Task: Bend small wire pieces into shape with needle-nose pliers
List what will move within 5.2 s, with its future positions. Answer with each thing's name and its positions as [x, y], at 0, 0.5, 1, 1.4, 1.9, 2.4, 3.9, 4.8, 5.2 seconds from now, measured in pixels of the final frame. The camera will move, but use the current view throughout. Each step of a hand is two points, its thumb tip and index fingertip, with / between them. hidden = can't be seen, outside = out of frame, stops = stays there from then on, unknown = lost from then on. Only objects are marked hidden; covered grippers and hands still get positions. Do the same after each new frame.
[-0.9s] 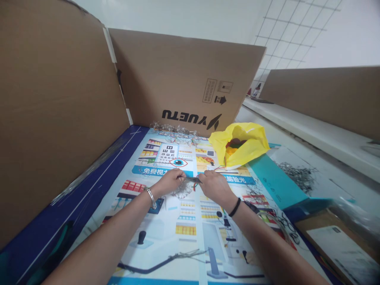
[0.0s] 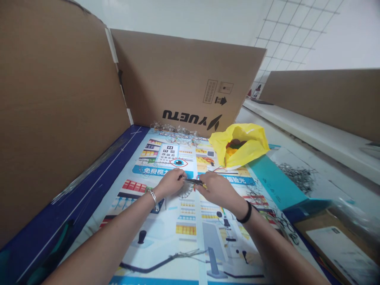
needle-nose pliers: [201, 184] [205, 180] [207, 184] [205, 187] [204, 181] [197, 175] [202, 183] [198, 185] [198, 182]
thin silver wire piece: [185, 186] [185, 182] [187, 186] [186, 186] [185, 182] [180, 179] [179, 183] stops
left hand: [181, 179]/[185, 181] [184, 175]/[182, 179] [186, 175]/[182, 180] [184, 176]/[183, 181] [182, 173]/[181, 177] [176, 171]/[177, 175] [179, 169]/[181, 172] stops
right hand: [197, 186]/[203, 185] [201, 182]/[207, 183] [205, 187]/[211, 187] [204, 190]/[210, 189] [202, 184]/[209, 183] [197, 178]/[204, 178] [196, 184]/[203, 186] [195, 187]/[199, 188] [195, 184]/[199, 185]

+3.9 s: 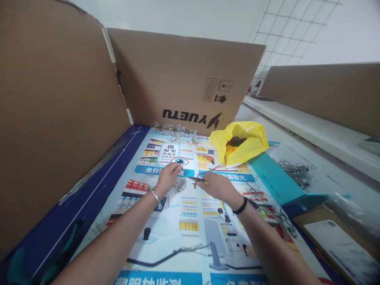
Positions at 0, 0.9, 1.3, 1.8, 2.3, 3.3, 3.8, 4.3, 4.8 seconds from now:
thin silver wire piece: [180, 182] [180, 184] [181, 182] [181, 182] [183, 181] [187, 183] [188, 181] stops
left hand: [180, 168]/[182, 171] [180, 168]/[182, 171] [180, 167]/[182, 172] [181, 167]/[182, 172] [182, 165]/[183, 170] [186, 169]/[189, 171] [184, 167]/[186, 171] [186, 169]/[187, 174] [189, 173]/[190, 174]
right hand: [198, 183]/[204, 184] [196, 185]/[200, 186] [196, 183]/[200, 183] [197, 180]/[204, 180] [189, 179]/[193, 172] [193, 180]/[194, 179] [196, 177]/[195, 179] [196, 178]/[194, 178] [195, 177]/[192, 177]

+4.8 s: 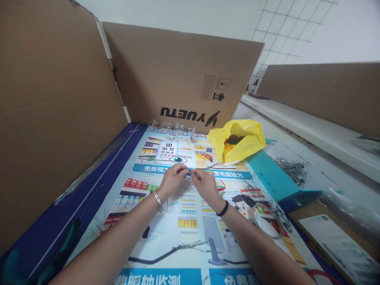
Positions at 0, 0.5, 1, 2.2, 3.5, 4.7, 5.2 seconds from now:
left hand: [187, 171]/[189, 172] [187, 172]/[191, 174] [186, 171]/[188, 172] [188, 173]/[190, 175] [189, 175]/[185, 174] [187, 172]/[182, 178] [188, 172]/[183, 179]

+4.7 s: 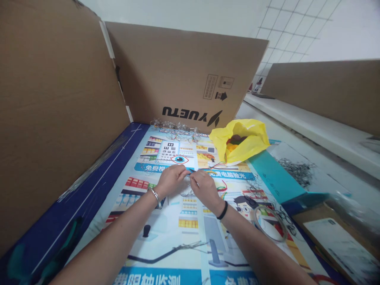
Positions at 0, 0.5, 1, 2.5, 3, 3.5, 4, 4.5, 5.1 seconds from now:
left hand: [188, 172]/[183, 178] [189, 171]/[184, 179] [189, 172]/[185, 179] [187, 171]/[186, 177] [179, 171]/[174, 176] [186, 178]/[181, 185] [184, 176]/[178, 183] [186, 173]/[180, 178] [185, 174]/[184, 176]
right hand: [193, 178]/[190, 181] [192, 178]/[189, 181] [192, 178]/[189, 182] [192, 177]/[190, 180] [200, 173]/[196, 176] stops

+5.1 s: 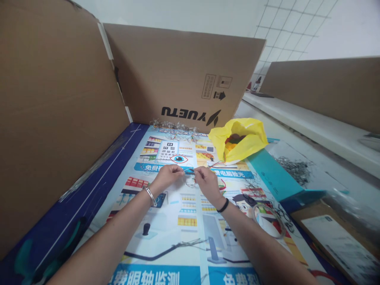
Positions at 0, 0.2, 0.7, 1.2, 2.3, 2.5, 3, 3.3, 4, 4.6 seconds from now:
needle-nose pliers: hidden hidden hidden hidden hidden hidden [212, 177] [212, 177] [212, 177] [205, 176]
thin silver wire piece: [190, 180] [190, 180] [190, 180] [189, 181] [186, 182] [185, 182] [185, 181] [185, 181] [184, 182] [181, 181]
right hand: [197, 172]/[194, 174] [197, 173]/[193, 175] [197, 173]/[194, 176] [195, 174]/[192, 176] [192, 177]/[188, 175] [192, 177]/[187, 177] [190, 178]/[189, 176] [190, 179]/[187, 178] [189, 180]/[188, 177] [205, 177]/[202, 176]

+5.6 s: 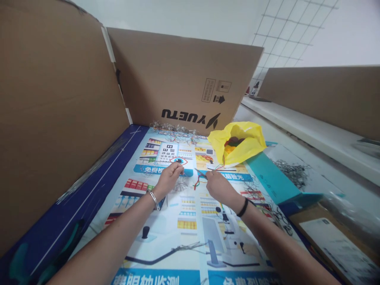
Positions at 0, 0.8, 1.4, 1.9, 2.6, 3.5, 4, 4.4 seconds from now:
left hand: [182, 167]/[183, 173] [187, 172]/[188, 177] [188, 174]/[188, 178] [188, 175]/[188, 178] [185, 173]/[185, 176] stops
right hand: [212, 182]/[207, 180] [193, 180]/[192, 181] [193, 181]/[192, 180] [193, 181]/[192, 181] [197, 180]/[200, 184] [198, 185]/[202, 187] [198, 184]/[202, 184] [197, 184]/[199, 183]

